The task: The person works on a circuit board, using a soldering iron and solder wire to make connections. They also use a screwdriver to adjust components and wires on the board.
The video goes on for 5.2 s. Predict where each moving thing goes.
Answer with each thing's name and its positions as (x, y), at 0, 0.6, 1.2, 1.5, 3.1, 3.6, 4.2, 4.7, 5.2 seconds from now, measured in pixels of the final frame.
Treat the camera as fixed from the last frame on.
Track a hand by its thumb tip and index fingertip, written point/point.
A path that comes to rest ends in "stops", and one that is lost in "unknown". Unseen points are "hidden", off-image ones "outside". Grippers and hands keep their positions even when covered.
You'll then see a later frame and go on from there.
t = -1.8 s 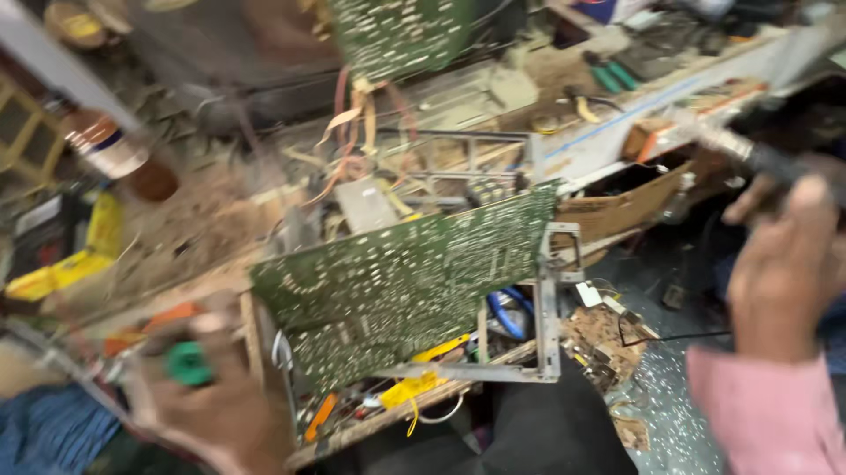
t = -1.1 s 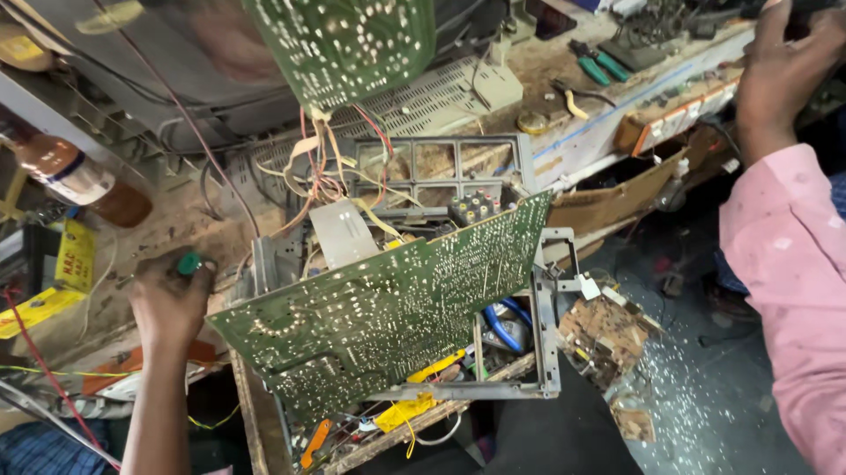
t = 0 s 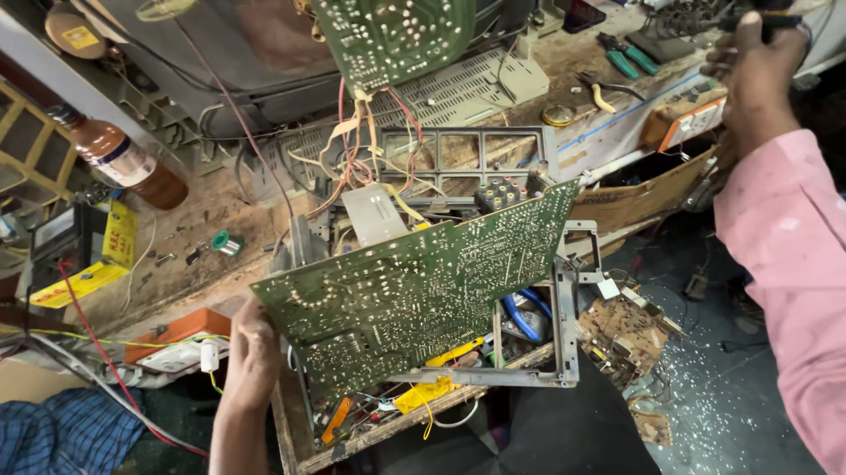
black-handled soldering iron: (769, 22) (719, 44) (719, 44) (719, 44) hidden hidden hidden hidden hidden
large green and brown circuit board: (416, 293) (427, 288) (420, 296) (409, 310) (402, 269) (396, 271) (396, 271) (396, 271) (401, 253)
left hand: (254, 315)/(286, 288) (288, 334)/(295, 278) (349, 452)/(255, 311) (469, 433)/(401, 392) (329, 334)/(279, 292) (196, 233)/(186, 212) (225, 236)/(223, 231) (400, 291)/(398, 280) (425, 286)/(431, 282)
right hand: outside (581, 201)/(584, 221) (609, 128)/(590, 152) (500, 108)/(482, 104) (486, 169)/(484, 157) unknown

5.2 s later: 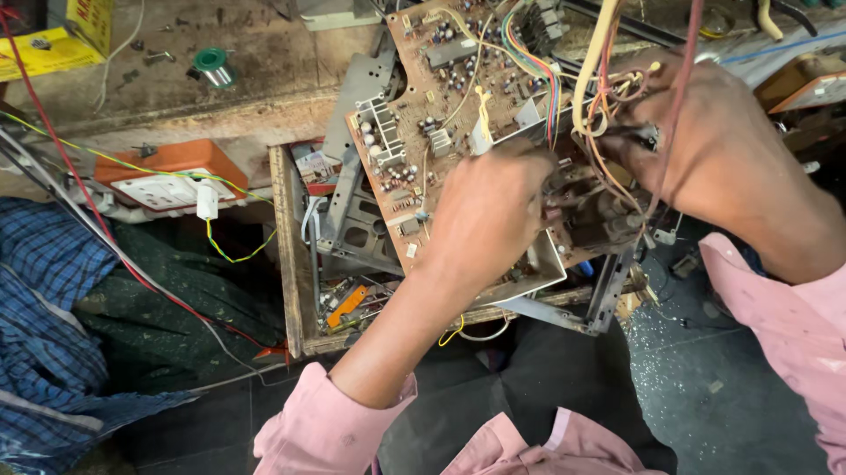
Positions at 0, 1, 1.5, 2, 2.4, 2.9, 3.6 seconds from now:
large green and brown circuit board: (489, 145) (478, 156) (502, 165) (482, 155) (468, 160) (487, 163) (502, 165)
left hand: (522, 192)/(531, 190) (540, 165)/(560, 143) (492, 143)/(478, 127) (490, 169)/(506, 142) (604, 124)/(616, 107) unknown
right hand: (634, 161)/(650, 125) (589, 152)/(590, 113) (576, 145)/(601, 100) (666, 223)/(682, 207) (540, 205)/(540, 184) (645, 180)/(654, 162) (632, 158)/(636, 131)

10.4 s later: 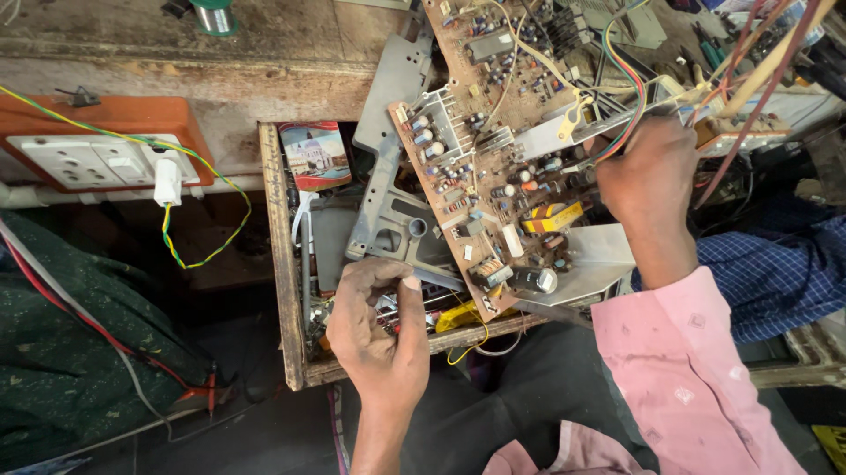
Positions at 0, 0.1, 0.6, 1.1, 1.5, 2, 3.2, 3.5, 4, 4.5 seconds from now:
large green and brown circuit board: (531, 156) (531, 156) (530, 156) (530, 155) (529, 156) (514, 189) stops
grey metal chassis frame: (522, 185) (522, 185) (522, 185) (522, 185) (522, 185) (522, 185) (522, 185) (522, 185) (506, 195) (499, 197)
left hand: (408, 280)/(398, 269) (407, 281)/(396, 270) (407, 283)/(399, 269) (409, 284)/(400, 271) (408, 284)/(399, 270) (407, 287)/(397, 275) (438, 326)/(431, 322) (412, 322)/(409, 305) (409, 331)/(402, 317) (409, 341)/(395, 320)
right hand: (591, 143)/(617, 149) (590, 143)/(617, 149) (591, 143)/(624, 149) (589, 140)/(606, 139) (588, 141)/(613, 143) (609, 155)/(613, 150) (643, 187)/(633, 173) (683, 264)/(663, 230) (601, 344)/(589, 307) (578, 344)/(574, 305)

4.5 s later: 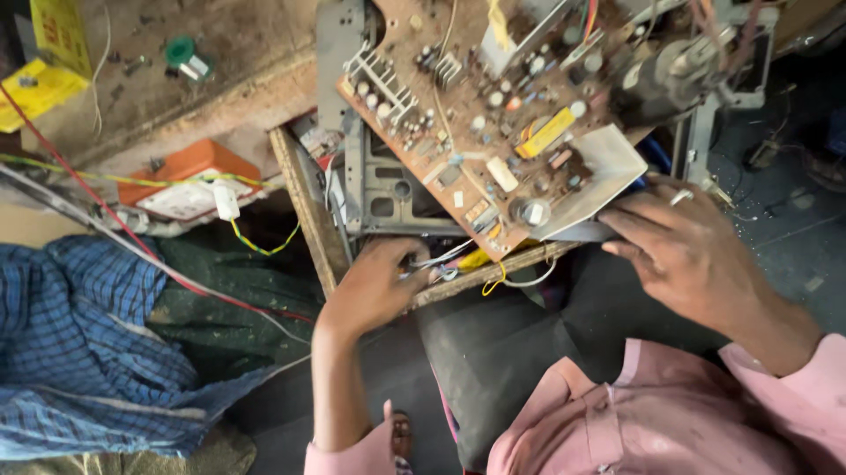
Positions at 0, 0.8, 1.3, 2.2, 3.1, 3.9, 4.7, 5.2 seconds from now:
large green and brown circuit board: (509, 106) (509, 106) (509, 106) (513, 100) (496, 103) (486, 104) stops
yellow-handled screwdriver: (465, 261) (438, 326) (796, 269) (692, 183) (690, 173) (670, 175) (663, 179) (664, 171)
left hand: (429, 278)/(419, 260) (325, 331)/(328, 316) (382, 253)/(377, 245) (579, 12)/outside outside (542, 30)/outside (564, 29)/outside (546, 30)/outside
right hand: (618, 252)/(604, 212) (494, 355)/(469, 306) (829, 306)/(812, 269) (708, 221)/(711, 189) (697, 220)/(701, 187) (704, 201)/(667, 208) (681, 201)/(649, 194) (679, 194)/(651, 189)

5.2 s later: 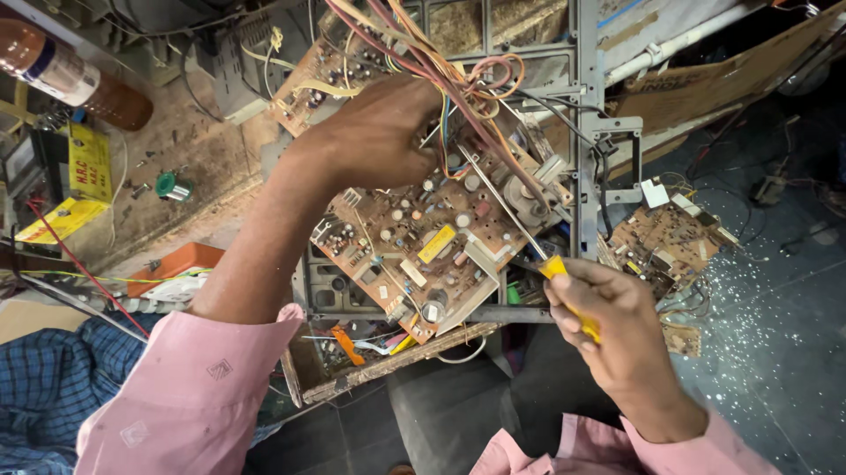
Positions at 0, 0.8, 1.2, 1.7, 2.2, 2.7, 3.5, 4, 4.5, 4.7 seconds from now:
left hand: (426, 157)/(436, 114) (426, 151)/(440, 119) (429, 157)/(459, 117) (425, 158)/(452, 106) (431, 153)/(448, 118) (426, 161)/(447, 118) (422, 156)/(435, 119) (421, 157)/(426, 131) (422, 158)/(428, 126) (425, 156)/(435, 120)
right hand: (562, 283)/(545, 275) (557, 281)/(545, 254) (554, 290)/(556, 253) (565, 286)/(548, 265) (556, 290)/(545, 268) (545, 279)/(550, 249) (566, 272)/(542, 253) (544, 287)/(551, 250) (542, 288)/(554, 253) (552, 286)/(543, 257)

